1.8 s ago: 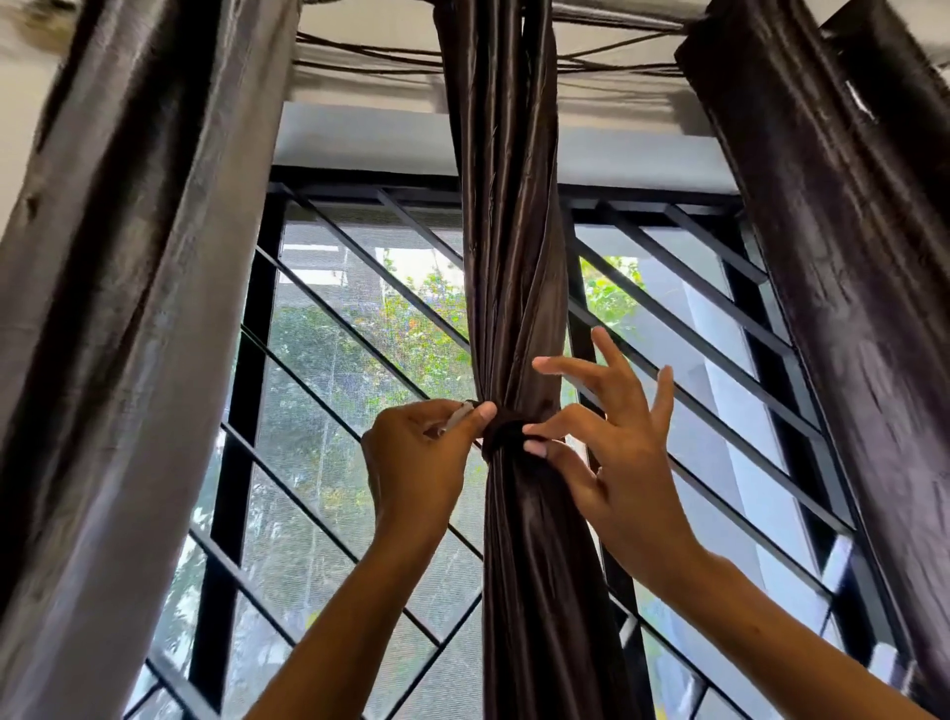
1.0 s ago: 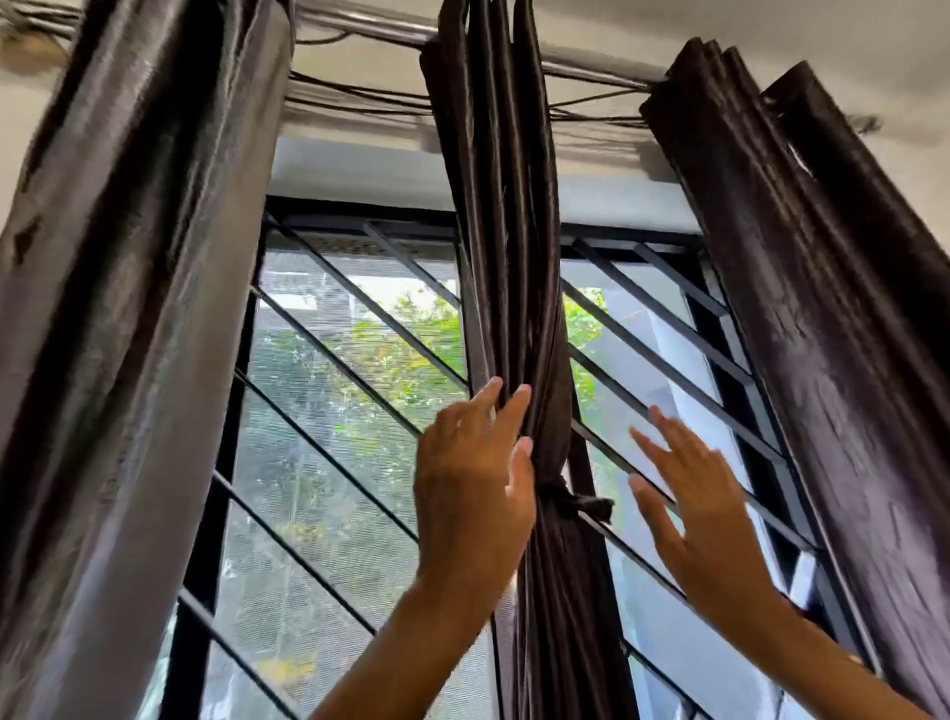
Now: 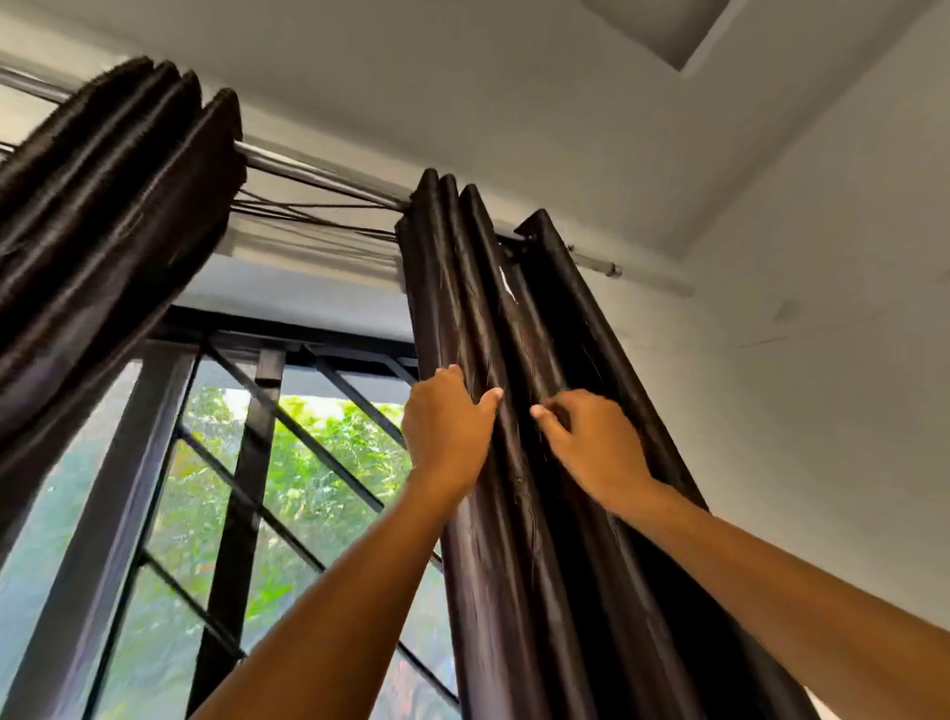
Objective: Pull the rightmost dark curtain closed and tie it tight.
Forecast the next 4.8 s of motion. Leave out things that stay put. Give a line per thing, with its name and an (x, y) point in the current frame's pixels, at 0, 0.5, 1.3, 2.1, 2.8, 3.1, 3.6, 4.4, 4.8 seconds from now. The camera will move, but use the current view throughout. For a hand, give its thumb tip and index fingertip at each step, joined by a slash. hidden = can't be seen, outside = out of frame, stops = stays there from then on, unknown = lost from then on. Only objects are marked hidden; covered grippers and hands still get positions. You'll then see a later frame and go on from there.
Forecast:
dark brown curtain: (549, 475) (548, 469) (531, 435) (540, 392) (461, 384) (473, 390) (444, 355) outside outside
left hand: (495, 384)/(462, 386) (492, 352)/(464, 367) (464, 304)/(449, 328) (460, 342)/(473, 339) (418, 338)/(418, 337) (442, 351)/(432, 352) (428, 305)/(442, 299) outside outside
right hand: (533, 404)/(545, 425) (507, 429)/(487, 425) (464, 354)/(449, 348) (565, 359)/(567, 338) (461, 336)/(439, 301) (449, 357)/(475, 315) (438, 300)/(419, 302) outside outside

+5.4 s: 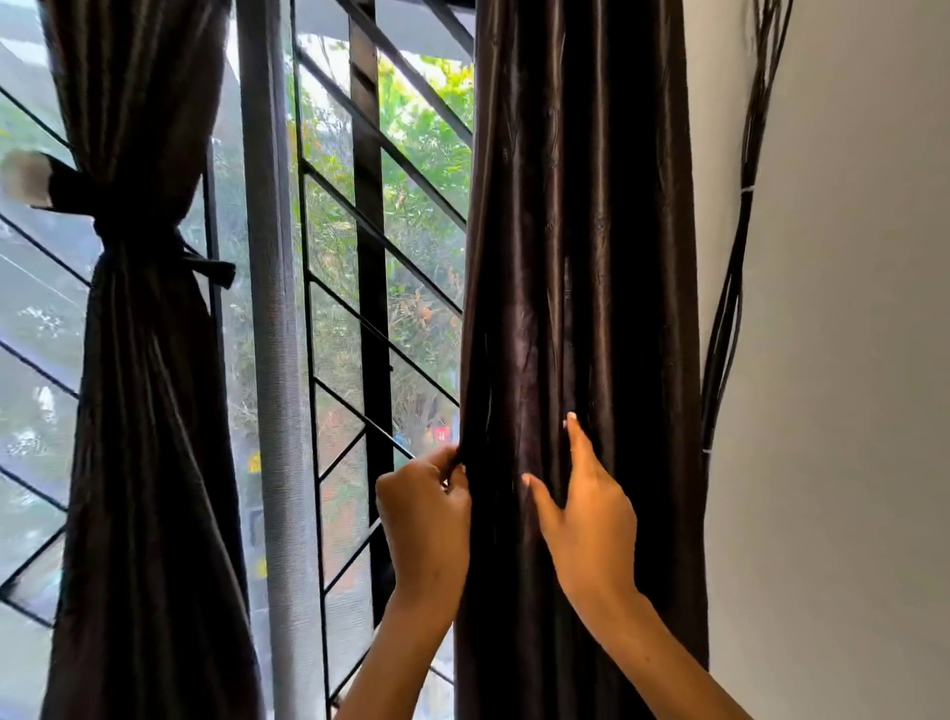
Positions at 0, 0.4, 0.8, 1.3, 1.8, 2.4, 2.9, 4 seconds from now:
dark brown curtain: (579, 356) (595, 371) (585, 367) (584, 375) (578, 360) (576, 370) (571, 374) (547, 374)
left hand: (463, 461)/(472, 438) (491, 459)/(501, 435) (451, 468)/(461, 463) (460, 470)/(478, 461) (459, 464)/(463, 483) (465, 462)/(473, 489) (450, 463)/(443, 490) (483, 469)/(487, 487)
right hand: (528, 468)/(576, 407) (508, 515)/(485, 451) (481, 473)/(579, 415) (492, 508)/(479, 439) (505, 477)/(562, 412) (489, 533)/(480, 450) (511, 439)/(600, 396) (532, 435)/(560, 381)

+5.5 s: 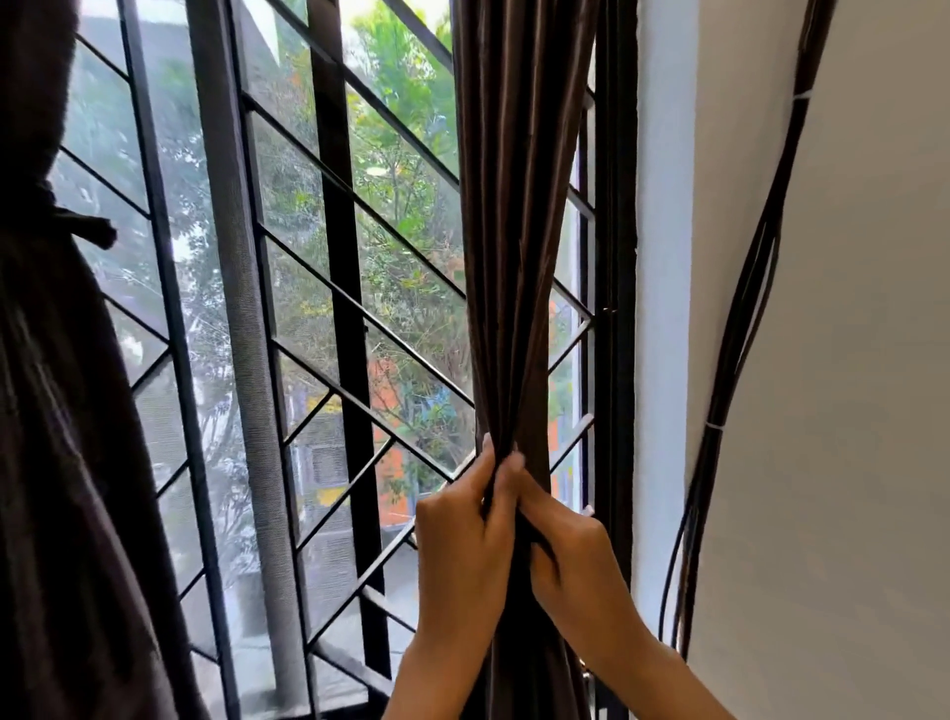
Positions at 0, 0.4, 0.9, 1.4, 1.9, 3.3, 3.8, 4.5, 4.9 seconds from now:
dark brown curtain: (512, 341) (506, 335) (510, 340) (513, 339) (508, 370) (497, 374) (481, 363) (465, 371) (470, 389)
dark fabric tieback: hidden hidden (459, 432) (459, 432) (447, 457) (459, 457) (461, 452) (511, 469) (481, 479)
left hand: (519, 455)/(527, 466) (489, 452)/(498, 466) (526, 493)/(489, 421) (481, 495)/(483, 450) (476, 476)/(467, 452) (465, 463)/(460, 460) (505, 448)/(496, 454) (452, 457)/(428, 464) (463, 480)/(441, 431)
right hand: (523, 522)/(499, 452) (525, 429)/(563, 381) (521, 467)/(510, 449) (529, 470)/(535, 452) (520, 459)/(531, 432) (500, 467)/(507, 429) (484, 492)/(475, 450) (486, 476)/(506, 458) (513, 464)/(489, 457)

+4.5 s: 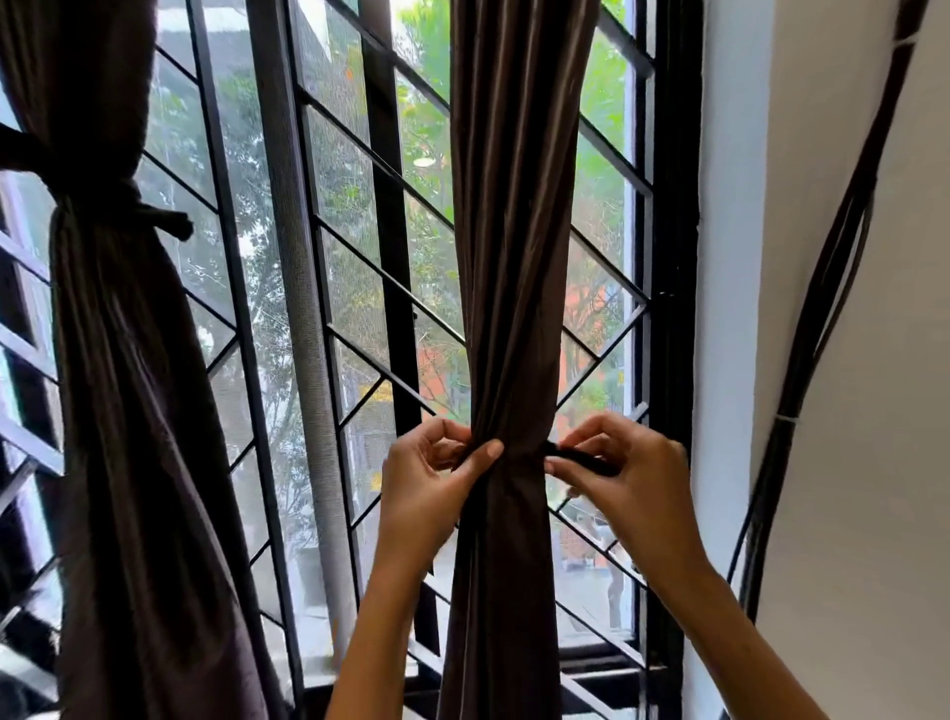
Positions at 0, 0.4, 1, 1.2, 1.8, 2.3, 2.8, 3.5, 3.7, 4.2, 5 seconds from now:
dark brown curtain: (515, 356) (521, 374) (525, 367) (532, 352) (540, 341) (539, 340) (538, 342) (561, 328) (569, 332) (584, 335) (589, 330)
dark fabric tieback: (564, 456) (534, 464) (512, 445) (517, 441) (549, 446) (560, 434) (550, 428) (561, 399) (570, 402) (576, 434) (588, 437)
left hand: (502, 443)/(478, 449) (513, 466)/(491, 416) (508, 439)/(506, 446) (509, 445)/(513, 449) (514, 439)/(525, 451) (531, 450)/(531, 430) (519, 442)/(515, 427) (547, 442)/(533, 436) (567, 447)/(544, 447) (548, 426)/(548, 423) (564, 435)/(560, 437)
right hand: (537, 463)/(557, 445) (565, 451)/(541, 443) (517, 511)/(528, 433) (492, 528)/(525, 449) (557, 457)/(561, 432) (556, 443)/(560, 430) (557, 456)/(571, 462) (561, 442)/(562, 408) (584, 449)/(571, 421) (584, 452)/(605, 403) (606, 434)/(617, 431)

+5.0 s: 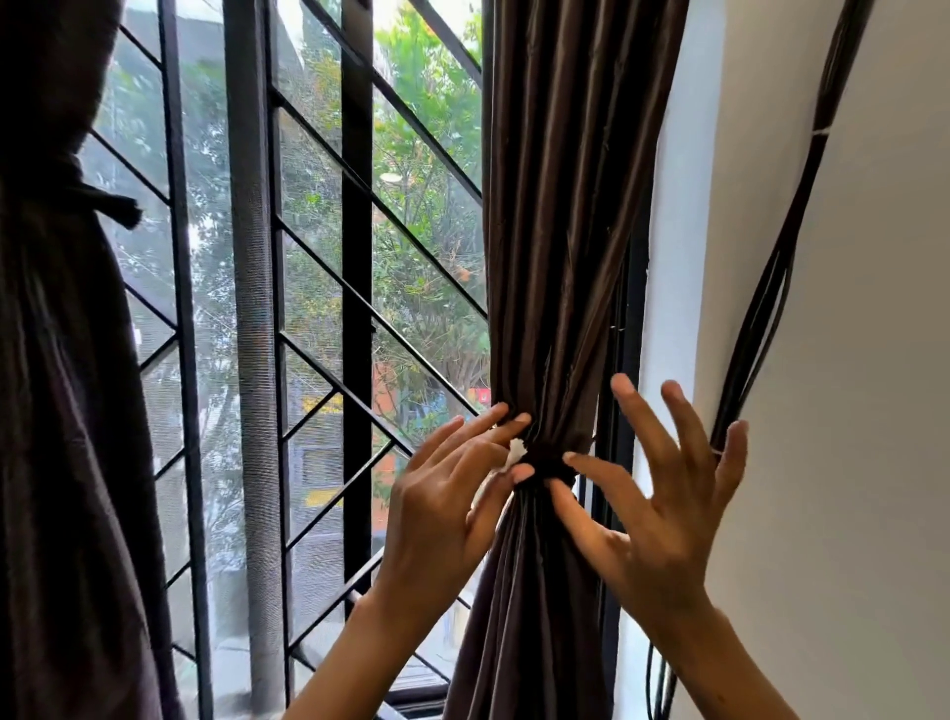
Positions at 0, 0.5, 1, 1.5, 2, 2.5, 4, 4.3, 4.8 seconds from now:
dark brown curtain: (549, 356) (545, 361) (519, 357) (510, 365) (487, 370) (513, 359) (531, 350) (531, 350) outside
dark fabric tieback: (545, 460) (534, 463) (526, 456) (508, 461) (475, 473) (496, 459) (523, 461) (521, 459) (555, 441)
left hand: (519, 457)/(515, 459) (498, 453)/(501, 448) (509, 440)/(513, 442) (495, 432)/(501, 447) (439, 428)/(435, 445) (463, 441)/(470, 454) (488, 440)/(474, 464) (477, 441)/(471, 463) (435, 547)/(433, 481)
right hand: (559, 458)/(570, 456) (545, 473)/(546, 470) (540, 458)/(542, 466) (514, 472)/(526, 471) (528, 493)/(525, 507) (502, 492)/(513, 452) (597, 472)/(576, 445) (612, 487)/(581, 441) (550, 540)/(552, 469)

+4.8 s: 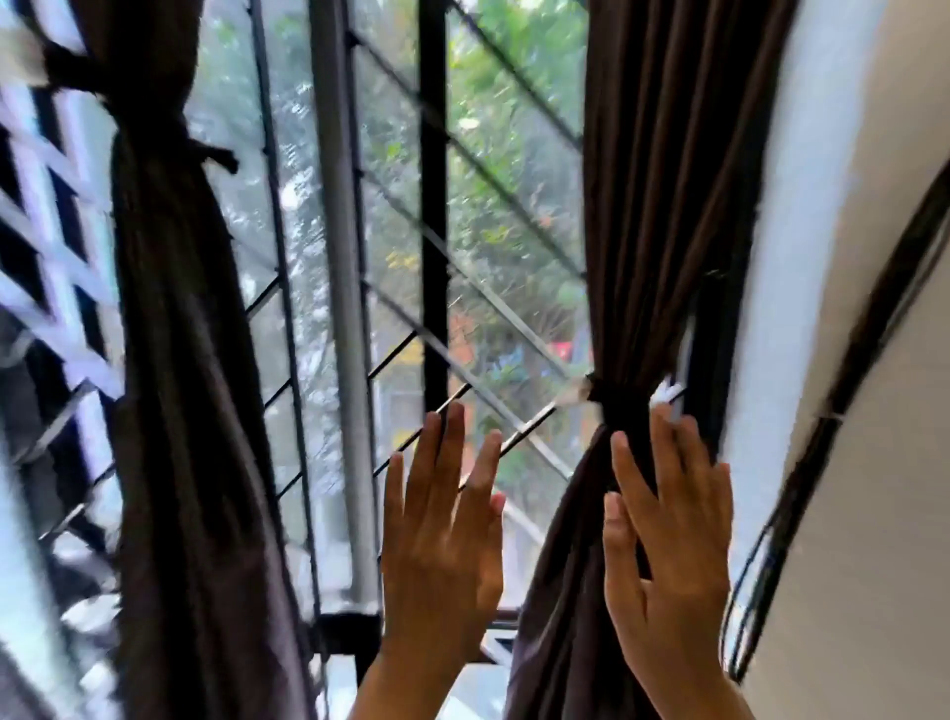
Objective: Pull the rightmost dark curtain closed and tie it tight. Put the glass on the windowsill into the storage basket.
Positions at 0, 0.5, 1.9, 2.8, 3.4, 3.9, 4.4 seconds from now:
left hand: (493, 492)/(493, 430) outside outside outside outside unknown
right hand: (611, 495)/(616, 424) outside/(174, 718) outside outside outside unknown

